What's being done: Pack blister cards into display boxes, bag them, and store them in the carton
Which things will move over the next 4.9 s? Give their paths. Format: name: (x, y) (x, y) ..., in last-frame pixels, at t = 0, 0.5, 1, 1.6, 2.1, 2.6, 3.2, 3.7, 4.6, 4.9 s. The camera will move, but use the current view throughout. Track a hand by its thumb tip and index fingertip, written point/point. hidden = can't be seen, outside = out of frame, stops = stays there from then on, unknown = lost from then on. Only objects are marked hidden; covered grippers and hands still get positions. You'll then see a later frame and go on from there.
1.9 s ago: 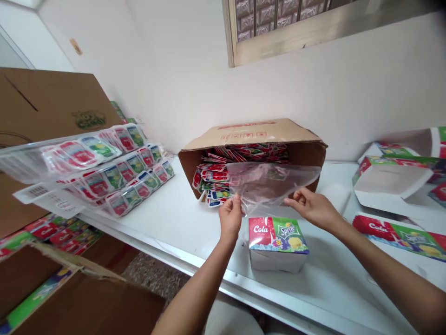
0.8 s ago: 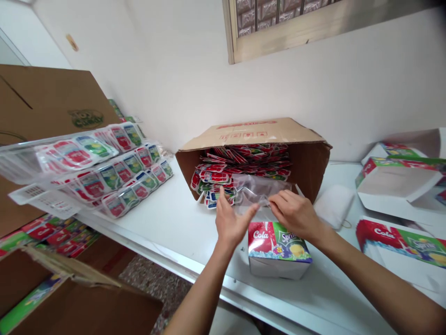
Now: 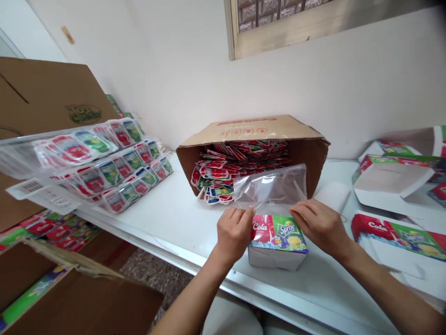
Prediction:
clear plastic bag: (270, 189) (308, 240) (305, 260) (297, 255) (278, 235) (279, 233) (279, 235) (273, 231) (268, 245) (266, 243)
closed Cola/Sprite display box: (277, 240) (277, 240) (277, 240) (277, 240) (276, 237) (278, 237) (279, 238) (274, 236) (265, 226) (264, 227)
left hand: (252, 215)/(255, 210) (252, 254)/(260, 256) (244, 257)/(250, 258) (260, 257)/(249, 220) (259, 255)/(255, 222) (266, 254)/(259, 221) (270, 264)/(258, 221) (263, 233)/(253, 212) (252, 244)/(248, 231) (247, 260)/(239, 243)
right hand: (295, 213)/(290, 212) (322, 262)/(314, 263) unknown

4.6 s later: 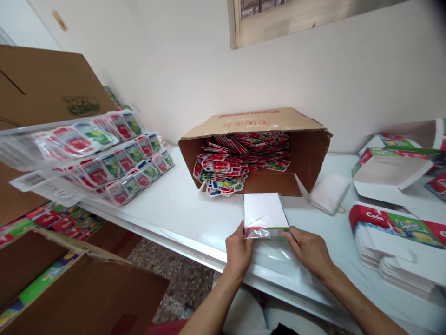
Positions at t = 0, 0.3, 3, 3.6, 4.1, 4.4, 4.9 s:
left hand: (253, 231)/(249, 220) (248, 246)/(240, 232) (237, 248)/(259, 250) (242, 247)/(253, 237) (242, 251)/(248, 249) (243, 265)/(243, 250) (248, 253)/(257, 243)
right hand: (284, 232)/(292, 243) (287, 244)/(298, 249) (348, 271)/(317, 261) (295, 249)/(287, 251) (301, 268)/(295, 273) (311, 264)/(304, 262) (305, 257)/(306, 264)

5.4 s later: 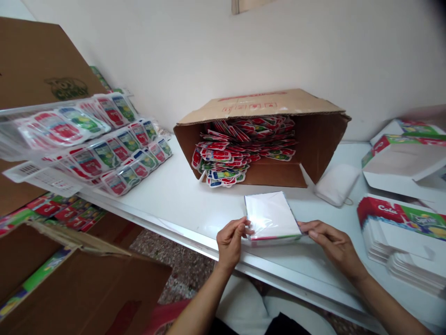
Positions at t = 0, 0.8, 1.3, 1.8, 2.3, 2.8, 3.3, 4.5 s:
clear plastic bag: (272, 223) (271, 222) (271, 223) (271, 224) (263, 223) (263, 221) (263, 219) (264, 216)
left hand: (243, 225)/(247, 219) (244, 217)/(243, 219) (254, 235)/(243, 217) (242, 240)/(239, 232) (242, 230)/(241, 233) (241, 231)/(239, 227) (240, 231)/(234, 214) (242, 224)/(244, 226)
right hand: (311, 234)/(309, 240) (294, 228)/(300, 238) (299, 241)/(301, 218) (307, 259)/(304, 238) (269, 225)/(263, 223) (265, 231)/(261, 227) (265, 226)/(267, 231) (264, 219)/(267, 225)

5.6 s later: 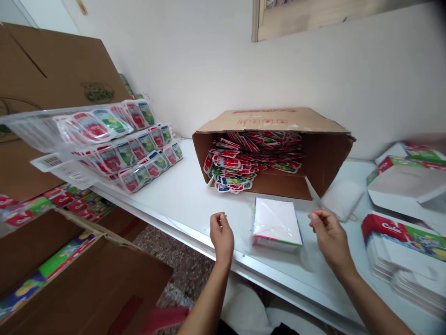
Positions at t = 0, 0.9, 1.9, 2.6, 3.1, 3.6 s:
clear plastic bag: (277, 225) (275, 230) outside hidden outside outside
closed Cola/Sprite display box: (277, 223) (276, 228) (37, 327) hidden outside outside
left hand: (230, 216)/(229, 216) (247, 225)/(246, 222) unknown
right hand: (310, 215)/(311, 215) (297, 223)/(289, 214) (123, 262)/(125, 251) (75, 327)/(56, 315) unknown

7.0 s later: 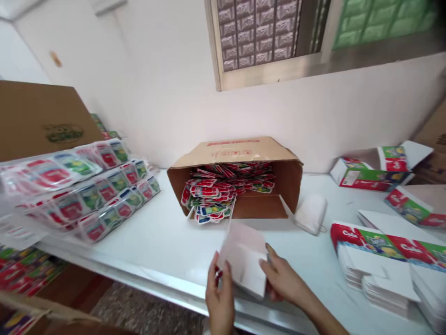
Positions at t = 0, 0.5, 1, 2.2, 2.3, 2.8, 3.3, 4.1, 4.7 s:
open empty display box: (242, 259) (183, 242) (183, 236) stops
bunch of blister cards: hidden hidden (245, 196) (251, 235) (249, 235) (249, 236) (248, 230) (251, 238) (249, 236)
left hand: (225, 264)/(215, 254) (149, 245)/(153, 243) unknown
right hand: (264, 262)/(265, 246) (240, 203)/(237, 199) (251, 201)/(248, 202) (260, 190)/(257, 189) (260, 190)/(257, 190) (258, 192)/(255, 193) (249, 219)/(252, 226) unknown

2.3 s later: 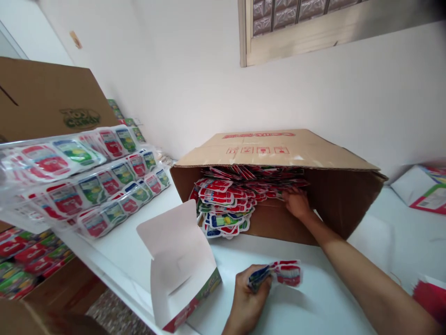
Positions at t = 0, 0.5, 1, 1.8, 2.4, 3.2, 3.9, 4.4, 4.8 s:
bunch of blister cards: (276, 274) (276, 277) (276, 271) (279, 283) (277, 278) (274, 280) (285, 288) (282, 286) (284, 290)
left hand: (271, 278)/(272, 277) (271, 282)/(268, 286) (271, 283)/(266, 270) (273, 290)/(269, 286) (272, 286)/(254, 261) (274, 293)/(269, 289) (279, 297)/(279, 288) (281, 302)/(277, 287) (283, 308)/(276, 297)
right hand: (288, 200)/(283, 199) (285, 203)/(280, 202) (279, 255)/(285, 269) unknown

